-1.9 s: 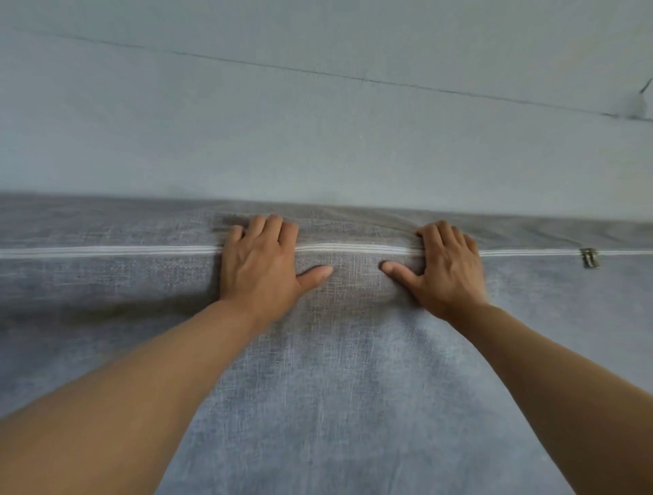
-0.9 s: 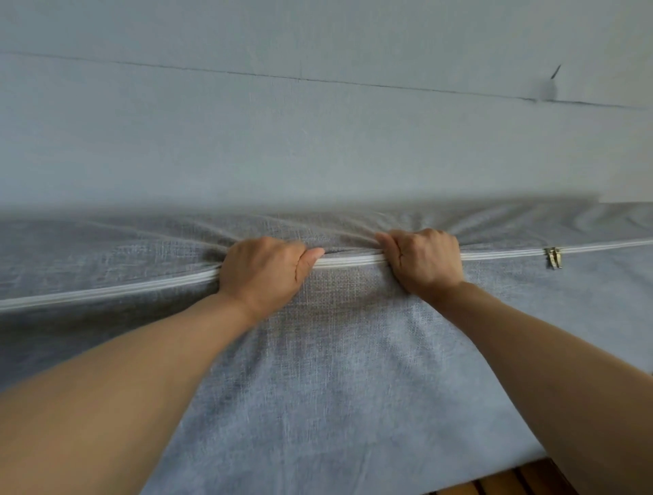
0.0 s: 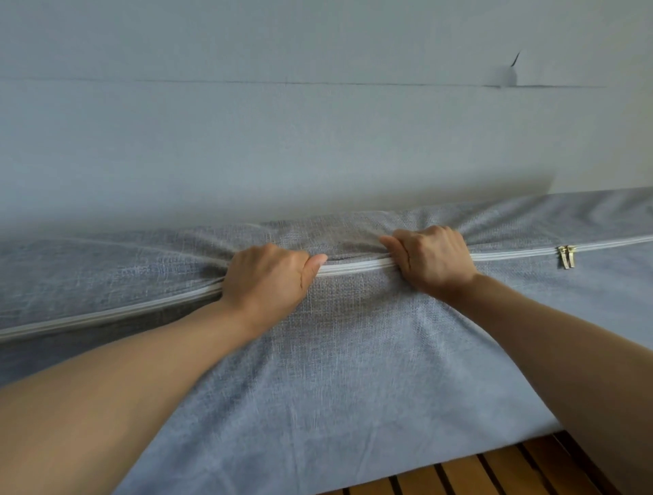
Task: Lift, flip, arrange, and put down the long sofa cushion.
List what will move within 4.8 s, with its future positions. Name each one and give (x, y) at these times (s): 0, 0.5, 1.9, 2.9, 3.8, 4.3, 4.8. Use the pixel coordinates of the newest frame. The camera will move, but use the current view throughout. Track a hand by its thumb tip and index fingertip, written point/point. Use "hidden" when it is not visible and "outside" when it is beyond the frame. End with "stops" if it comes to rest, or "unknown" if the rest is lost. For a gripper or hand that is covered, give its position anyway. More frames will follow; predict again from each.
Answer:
long gray zippered sofa cushion: (326, 367) (327, 334) (262, 342) (228, 304) stops
left hand: (321, 249)/(288, 283) (309, 222)/(289, 232) (192, 322)/(182, 267) outside outside outside outside
right hand: (385, 227)/(405, 251) (359, 214)/(375, 221) (257, 298)/(230, 255) (29, 365)/outside outside outside outside

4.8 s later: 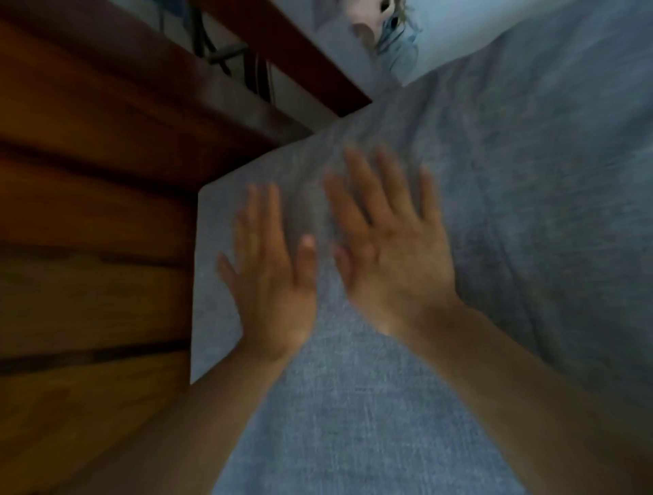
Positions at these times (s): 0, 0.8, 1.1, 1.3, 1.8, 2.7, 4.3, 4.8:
left hand: (309, 236)/(271, 189) (243, 430)/(220, 374) outside outside outside unknown
right hand: (335, 225)/(341, 175) (263, 442)/(276, 379) outside outside outside unknown

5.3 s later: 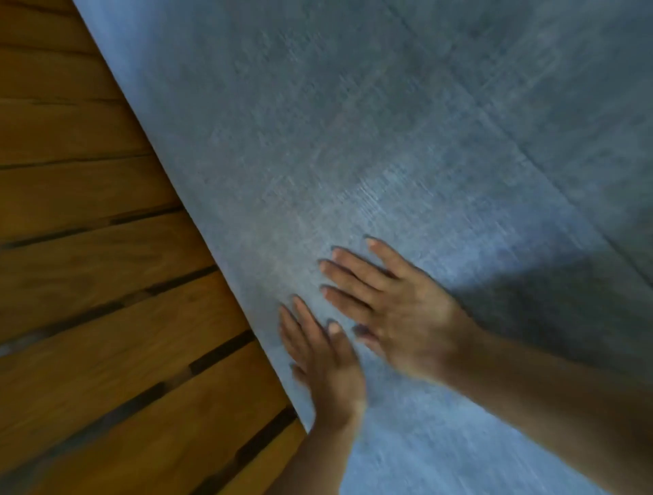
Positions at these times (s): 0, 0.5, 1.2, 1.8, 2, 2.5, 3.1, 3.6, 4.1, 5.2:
left hand: (318, 322)/(278, 299) (519, 170)/(413, 135) unknown
right hand: (343, 324)/(319, 284) (612, 144)/(549, 90) unknown

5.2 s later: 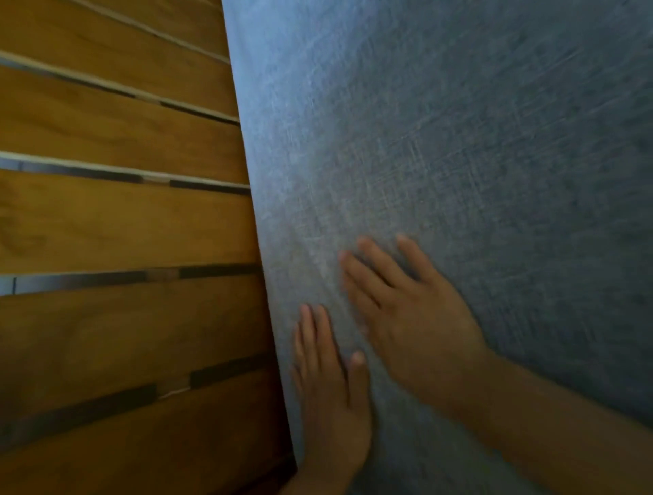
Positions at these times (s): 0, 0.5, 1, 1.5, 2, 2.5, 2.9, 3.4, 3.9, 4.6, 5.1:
left hand: (356, 348)/(312, 302) (538, 443)/(424, 353) unknown
right hand: (364, 318)/(358, 260) outside/(581, 446) unknown

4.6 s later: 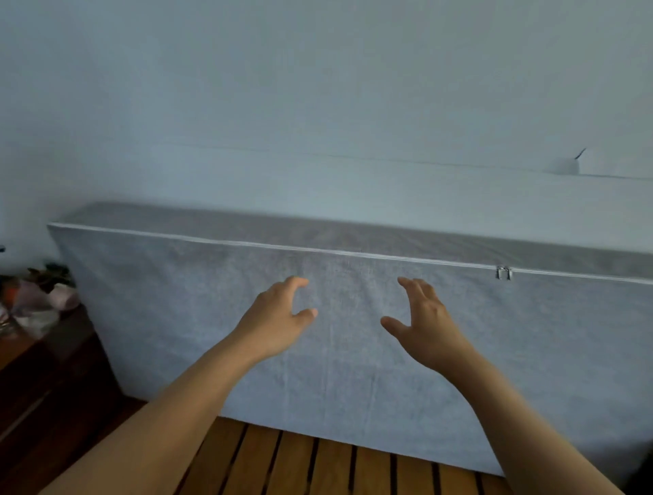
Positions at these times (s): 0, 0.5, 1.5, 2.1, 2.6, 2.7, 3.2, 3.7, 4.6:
long gray zippered sofa cushion: (357, 352) (357, 352) (349, 356) (336, 373) (331, 364) (332, 358) (303, 330) (284, 309) (270, 320)
left hand: (314, 306)/(307, 277) (322, 256)/(319, 230) (333, 271)/(313, 277) (322, 318)/(303, 318) (300, 347)/(296, 298) (298, 341)/(299, 290) (226, 333)/(254, 307) (192, 351)/(218, 341) (176, 373)/(193, 386)
right hand: (381, 316)/(399, 275) (357, 275)/(374, 238) (343, 285)/(374, 279) (338, 322)/(369, 323) (340, 331)/(373, 312) (342, 325)/(374, 304) (278, 353)/(291, 307) (225, 372)/(244, 334) (213, 390)/(231, 374)

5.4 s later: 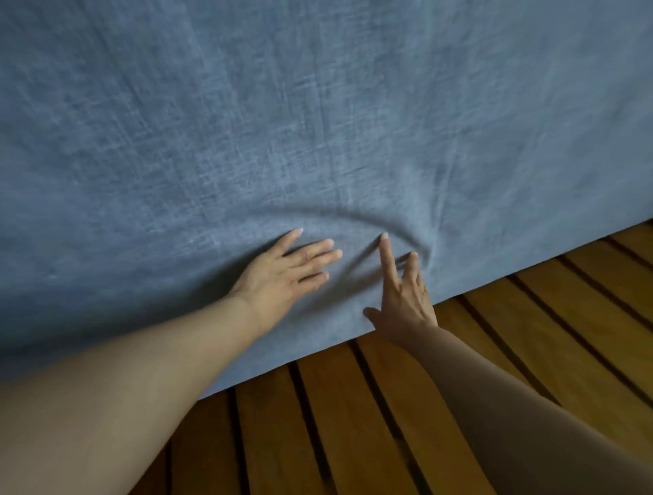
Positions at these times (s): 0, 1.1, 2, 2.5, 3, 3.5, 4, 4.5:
long gray zippered sofa cushion: (316, 173) outside (603, 64) outside outside outside outside outside
left hand: (289, 287)/(338, 264) (605, 125)/(623, 110) (618, 165)/(645, 148) (639, 112)/outside outside outside outside outside
right hand: (362, 306)/(387, 231) outside outside outside outside outside outside outside

